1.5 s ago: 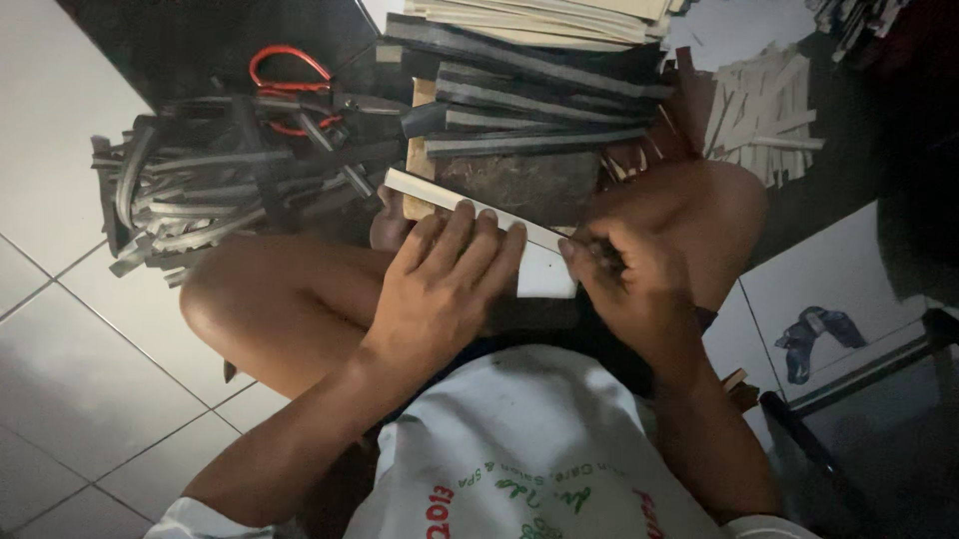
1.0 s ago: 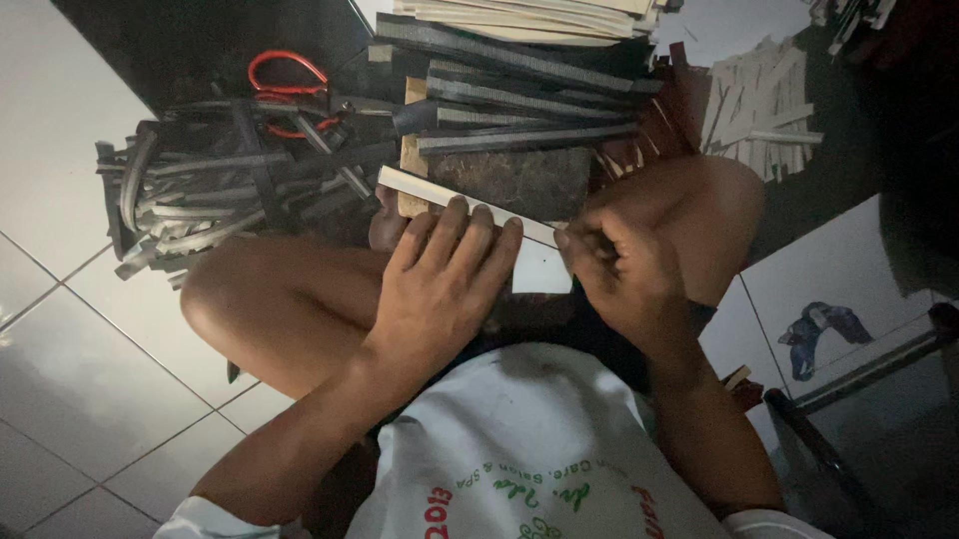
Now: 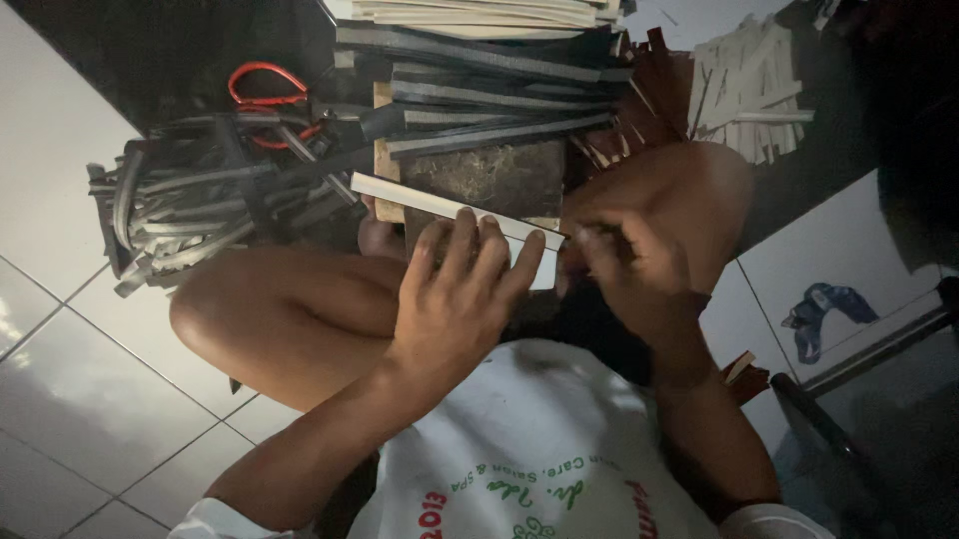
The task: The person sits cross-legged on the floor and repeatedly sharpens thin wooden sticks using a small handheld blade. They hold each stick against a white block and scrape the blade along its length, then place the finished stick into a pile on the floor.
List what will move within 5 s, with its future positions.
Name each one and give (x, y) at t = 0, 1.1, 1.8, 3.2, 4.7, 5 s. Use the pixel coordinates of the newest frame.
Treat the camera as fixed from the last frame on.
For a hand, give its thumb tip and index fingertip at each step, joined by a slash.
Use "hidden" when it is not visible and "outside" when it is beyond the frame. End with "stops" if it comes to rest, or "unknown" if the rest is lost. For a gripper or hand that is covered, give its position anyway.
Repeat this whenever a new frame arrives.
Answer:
cream strip with black backing: (458, 210) (509, 181) (575, 295) hidden hidden hidden
left hand: (505, 276)/(534, 228) (573, 274)/(564, 267) (551, 233)/(541, 251) (414, 181)/(406, 162) (420, 187)/(411, 160) (413, 190)/(410, 164)
right hand: (575, 238)/(578, 226) (598, 285)/(587, 273) (611, 377)/(600, 380) outside (533, 179)/(527, 163) (513, 189)/(510, 175)

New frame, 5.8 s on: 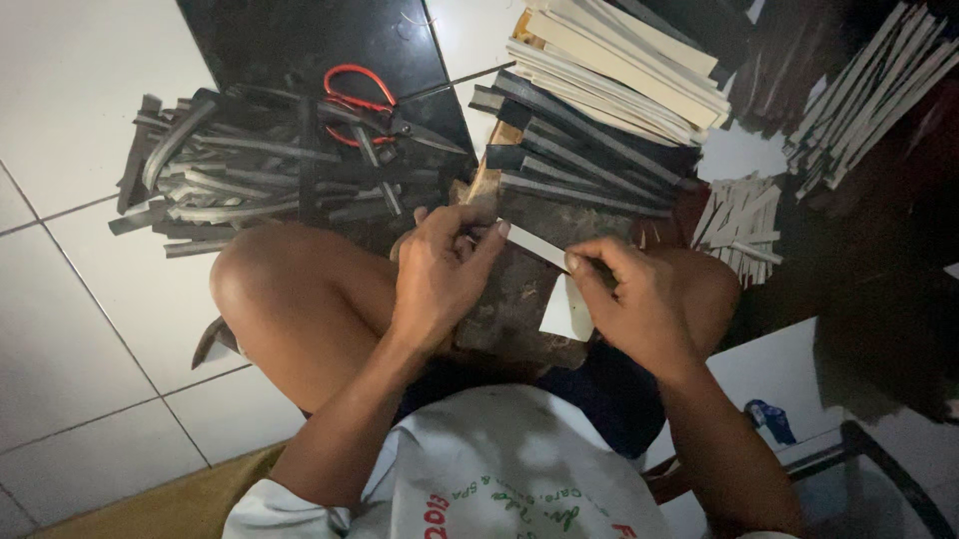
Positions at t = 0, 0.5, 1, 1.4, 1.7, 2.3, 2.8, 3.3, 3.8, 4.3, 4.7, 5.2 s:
cream strip: (551, 253) (548, 256) (549, 257) (541, 253) (544, 254) (551, 259) (532, 244) (532, 247) (531, 249) (524, 249) (520, 248) (513, 243)
black strip: (545, 259) (543, 262) (546, 262) (543, 248) (545, 249) (552, 254) (533, 240) (534, 241) (532, 243) (526, 243) (522, 243) (515, 237)
left hand: (500, 227)/(486, 218) (498, 227)/(486, 222) (489, 251)/(504, 226) (503, 276)/(511, 231) (514, 287)/(513, 239) (515, 292)/(533, 247) (511, 285)/(527, 243) (516, 283)/(537, 246) (532, 298)/(556, 259) (550, 305)/(572, 267) (557, 312)/(590, 276) (561, 306)/(592, 273)
right hand: (572, 262)/(570, 251) (568, 265)/(569, 256) (567, 264)/(568, 255) (563, 266)/(578, 263) (571, 270)/(586, 261) (578, 274)/(596, 267) (547, 253)/(565, 246) (586, 272)/(601, 264) (586, 273)/(604, 263) (594, 280)/(610, 265) (604, 286)/(605, 274) (592, 280)/(589, 282)

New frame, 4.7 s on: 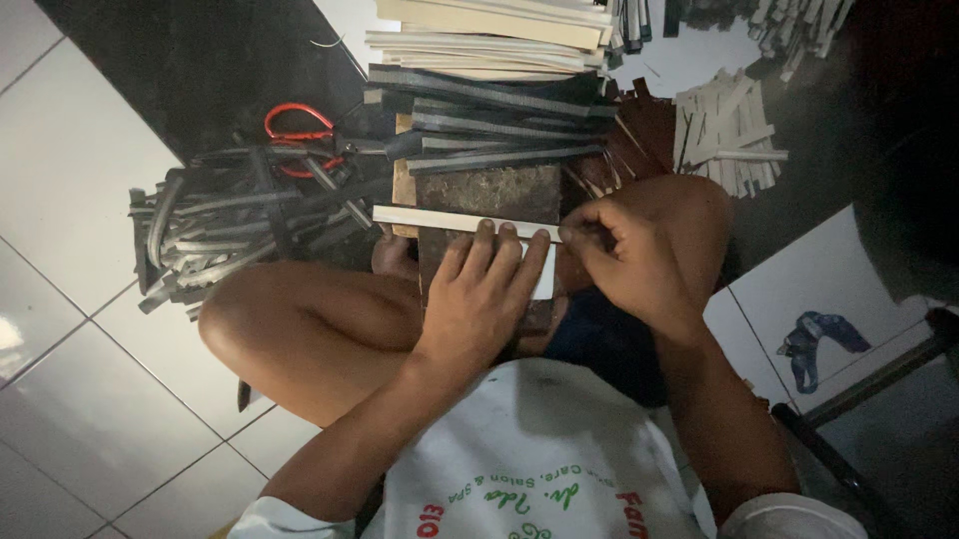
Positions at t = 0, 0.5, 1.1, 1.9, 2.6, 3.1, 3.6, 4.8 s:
cream strip: (468, 223) (462, 220) (476, 204) (531, 264) hidden hidden hidden hidden
black strip: (468, 217) (462, 214) (481, 200) (538, 259) hidden hidden hidden hidden
black strip: hidden hidden hidden hidden hidden outside (542, 180) (499, 254)
left hand: (519, 274)/(539, 230) (521, 268)/(540, 226) (543, 276)/(540, 271) (472, 197)/(475, 212) (407, 224)/(422, 221) (409, 224)/(422, 217) (469, 228)/(467, 198) (433, 224)/(421, 200)
right hand: (567, 236)/(567, 223) (557, 233)/(560, 235) (569, 284)/(560, 274) (593, 327)/(592, 323) outside outside (612, 250)/(602, 231) (580, 48)/(581, 27)

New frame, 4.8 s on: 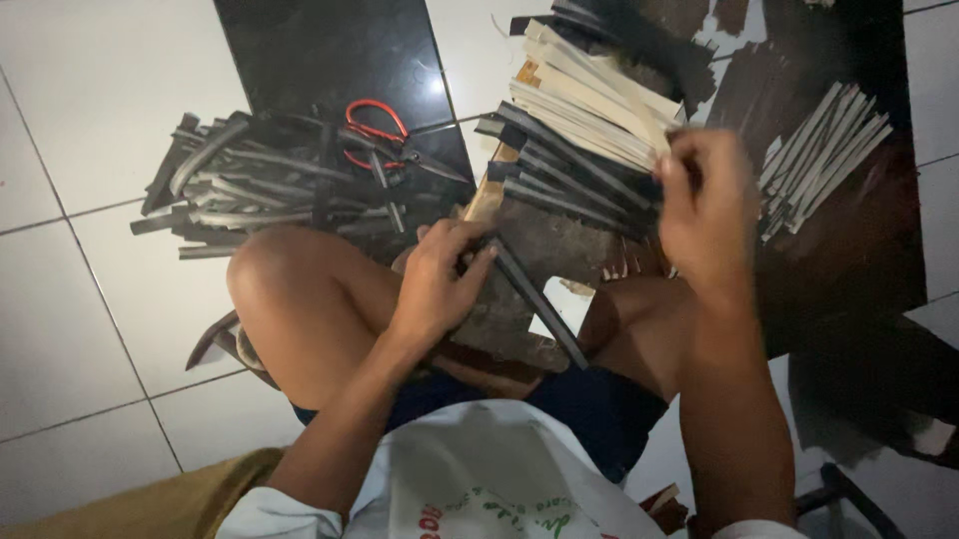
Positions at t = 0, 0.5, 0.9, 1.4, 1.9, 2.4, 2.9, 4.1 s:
black strip: (536, 298) (526, 295) (526, 297) (532, 302) (538, 307) (540, 304) (518, 269) (510, 269)
cream strip: (629, 102) (536, 288) (531, 289) (534, 297) (536, 307) (536, 307) (515, 271) (505, 271)
left hand: (488, 253)/(486, 229) (484, 251)/(486, 228) (489, 249)/(488, 229) (499, 248)/(487, 229) (489, 272)/(506, 264) (501, 312)/(514, 278) (493, 290)/(507, 260) (517, 337)/(538, 304)
right hand: (660, 163)/(667, 149) (558, 312)/(555, 303) (552, 309)/(549, 304) (548, 312)/(550, 307) (548, 321)/(552, 318) (547, 318)/(554, 310) (527, 289)/(541, 282) (554, 322)/(563, 314)

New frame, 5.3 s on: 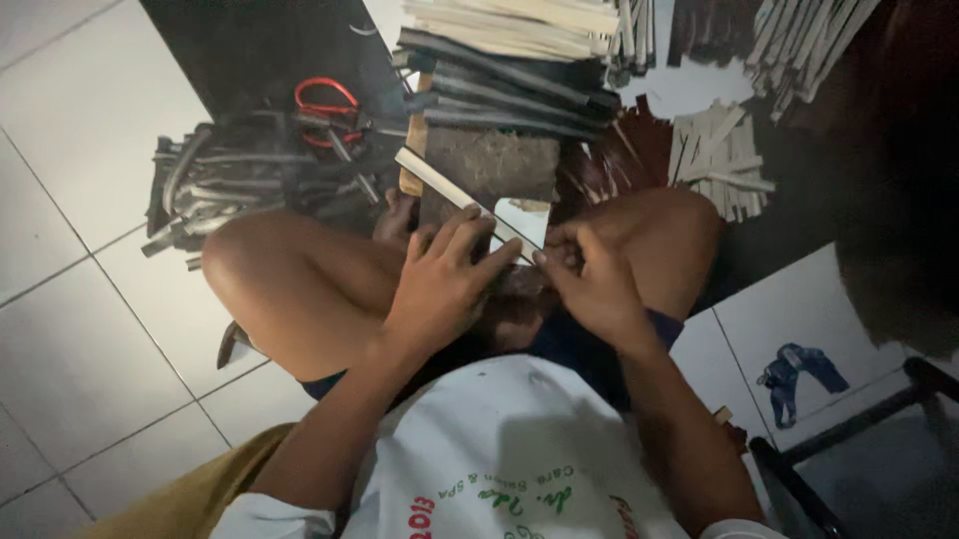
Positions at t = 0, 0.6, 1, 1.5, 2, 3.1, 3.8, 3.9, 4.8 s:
black strip: (474, 202) (491, 222) (515, 274) (703, 1) hidden hidden hidden hidden hidden
cream strip: (469, 205) (486, 224) (510, 278) (696, 2) hidden hidden hidden hidden hidden
black strip: hidden hidden hidden hidden (488, 155) (490, 226) (485, 226) (487, 228) (497, 229)
cream strip: hidden hidden hidden hidden hidden (489, 204) (489, 220) (492, 222) (494, 233)
left hand: (492, 274)/(515, 240) (517, 272)/(519, 276) (448, 199)/(456, 213) (412, 9)/(387, 6) (436, 127)/(441, 115) (435, 192)/(429, 172) (444, 189)/(433, 175) (445, 189)/(433, 176) (459, 241)/(463, 208)
right hand: (540, 255)/(549, 243) (550, 300)/(543, 296) (572, 348)/(567, 347) (701, 108)/(703, 95) (549, 28)/(556, 4) (523, 219)/(521, 209) (515, 234)/(515, 235) (515, 235)/(515, 235) (512, 241)/(528, 241)

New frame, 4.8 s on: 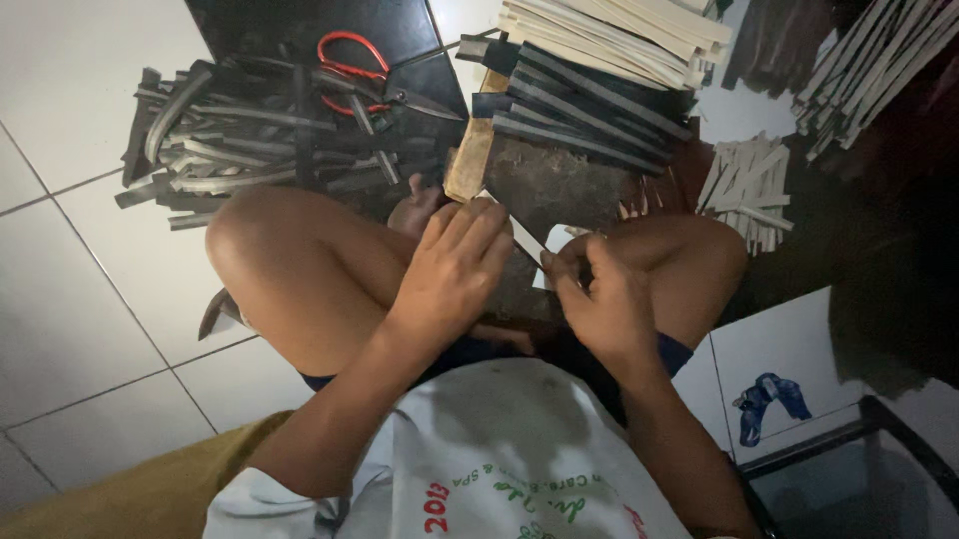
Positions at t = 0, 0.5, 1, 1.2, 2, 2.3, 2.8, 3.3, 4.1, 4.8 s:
black strip: (538, 247) (531, 234) (514, 215) (513, 217) (508, 215) (510, 221) (507, 214) (509, 215) (523, 275) (789, 29)
cream strip: (535, 250) (528, 237) (510, 217) (508, 220) (503, 218) (505, 223) (502, 216) (504, 217) (517, 277) (799, 30)
left hand: (498, 256)/(508, 221) (496, 253)/(516, 221) (500, 247)/(503, 211) (506, 248)/(507, 217) (518, 278)/(539, 243) (524, 286)/(552, 260) (537, 313)/(564, 268) (532, 302)/(554, 267) (503, 248)/(492, 258) (545, 158)/(553, 134)
right hand: (551, 260)/(565, 261) (539, 247)/(559, 245) (546, 247)/(563, 245) (553, 253)/(567, 250) (564, 268)/(576, 259) (574, 277)/(583, 266) (577, 275)/(586, 263) (570, 277)/(586, 262) (574, 358)/(561, 359) (777, 183)/(770, 172)

